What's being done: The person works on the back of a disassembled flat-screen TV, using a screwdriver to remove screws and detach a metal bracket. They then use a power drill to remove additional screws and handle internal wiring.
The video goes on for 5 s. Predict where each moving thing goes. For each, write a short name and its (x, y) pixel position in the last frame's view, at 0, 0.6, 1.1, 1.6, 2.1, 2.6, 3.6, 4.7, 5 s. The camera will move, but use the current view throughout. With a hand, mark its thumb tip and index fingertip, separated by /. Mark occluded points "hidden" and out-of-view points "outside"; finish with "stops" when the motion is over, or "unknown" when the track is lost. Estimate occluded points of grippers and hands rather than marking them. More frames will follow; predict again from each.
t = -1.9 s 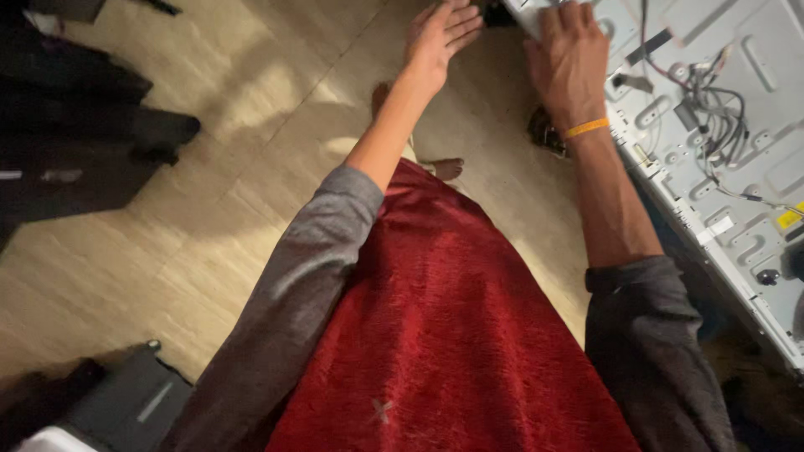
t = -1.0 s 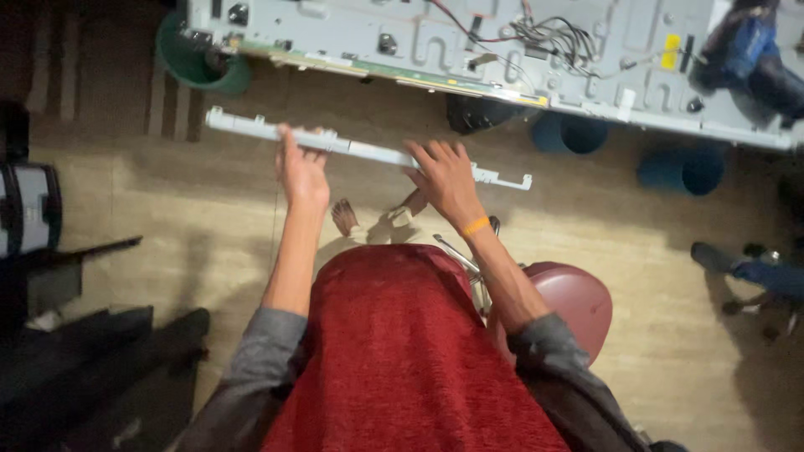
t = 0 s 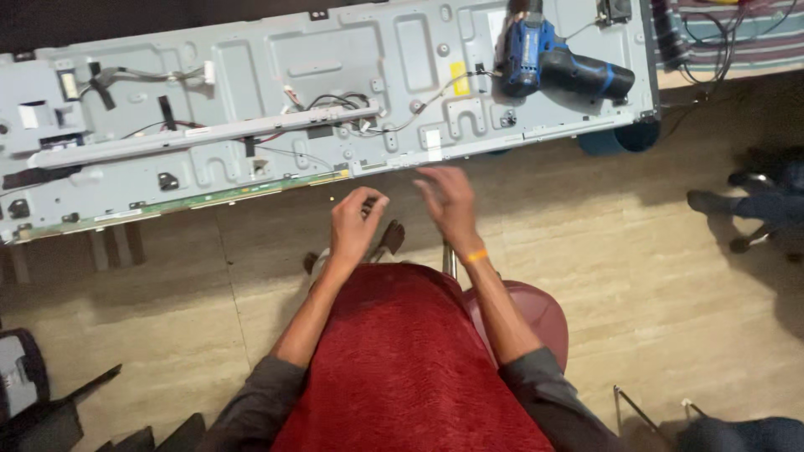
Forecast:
left hand: (382, 198)/(378, 195) (437, 163)/(438, 149) (435, 166)/(438, 142) (438, 168)/(437, 139) (429, 188)/(416, 177) (413, 170)/(415, 153) (462, 171)/(472, 140) (483, 158)/(492, 144) (449, 160)/(446, 139)
right hand: (415, 182)/(418, 168) (454, 159)/(448, 148) (454, 160)/(454, 148) (453, 147)/(453, 133) (480, 162)/(491, 144) (485, 159)/(485, 141) (553, 144)/(561, 128) (552, 140)/(559, 125) (476, 172)/(480, 141)

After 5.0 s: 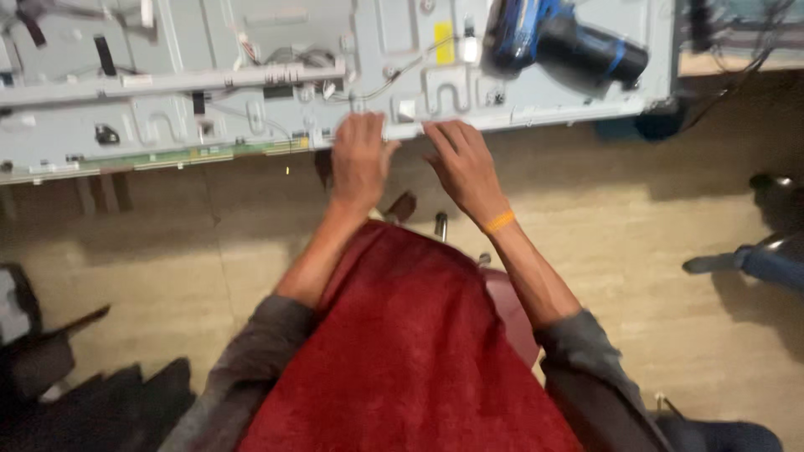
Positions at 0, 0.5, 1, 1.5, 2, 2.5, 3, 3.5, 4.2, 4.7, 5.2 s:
long silver metal bracket: (484, 123) (484, 123) (484, 123) (484, 123) (484, 123) (484, 123) (484, 123) (484, 123) (484, 123) (484, 123) (473, 139)
left hand: (398, 142)/(392, 118) (362, 153)/(361, 135) (369, 156)/(365, 143) (364, 154)/(359, 140) (365, 156)/(361, 142) (381, 173)/(368, 160) (395, 140)/(409, 113) (392, 139)/(405, 113) (318, 162)/(322, 139) (342, 167)/(330, 157) (338, 155)/(344, 163)
right hand: (429, 159)/(431, 124) (405, 146)/(406, 127) (417, 151)/(420, 127) (529, 125)/(540, 106) (529, 125)/(540, 111) (570, 122)/(601, 117) (518, 138)/(533, 104) (528, 113)/(527, 105) (528, 131)/(530, 122) (515, 145)/(533, 123) (439, 140)/(443, 152)

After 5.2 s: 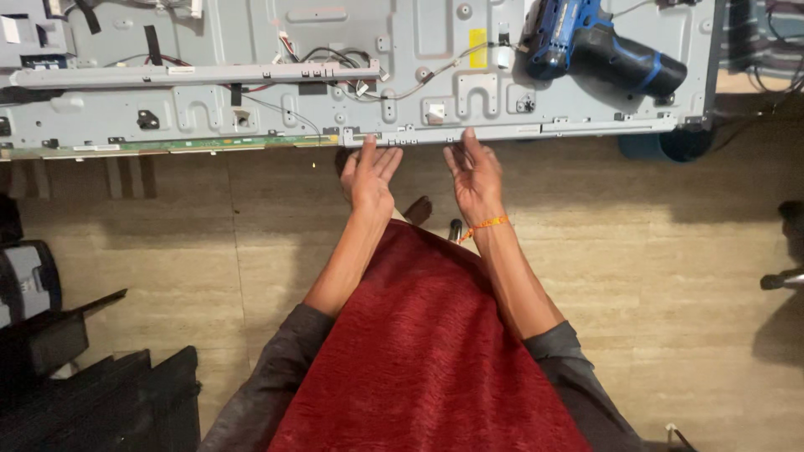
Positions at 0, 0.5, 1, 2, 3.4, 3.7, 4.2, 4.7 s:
long silver metal bracket: (197, 75) (197, 75) (197, 75) (197, 75) (142, 76) outside outside hidden
long silver metal bracket: (507, 132) (506, 139) (517, 147) outside (63, 52) outside outside hidden
left hand: (368, 138)/(373, 147) (370, 140)/(372, 148) (366, 159)/(368, 157) (130, 190)/(136, 200) (66, 114)/(50, 73) outside outside outside
right hand: (471, 132)/(473, 144) (468, 137)/(476, 149) (474, 151)/(490, 141) (277, 167)/(281, 163) (65, 81)/(20, 59) outside (144, 116)/(130, 101) (518, 83)/(545, 32)

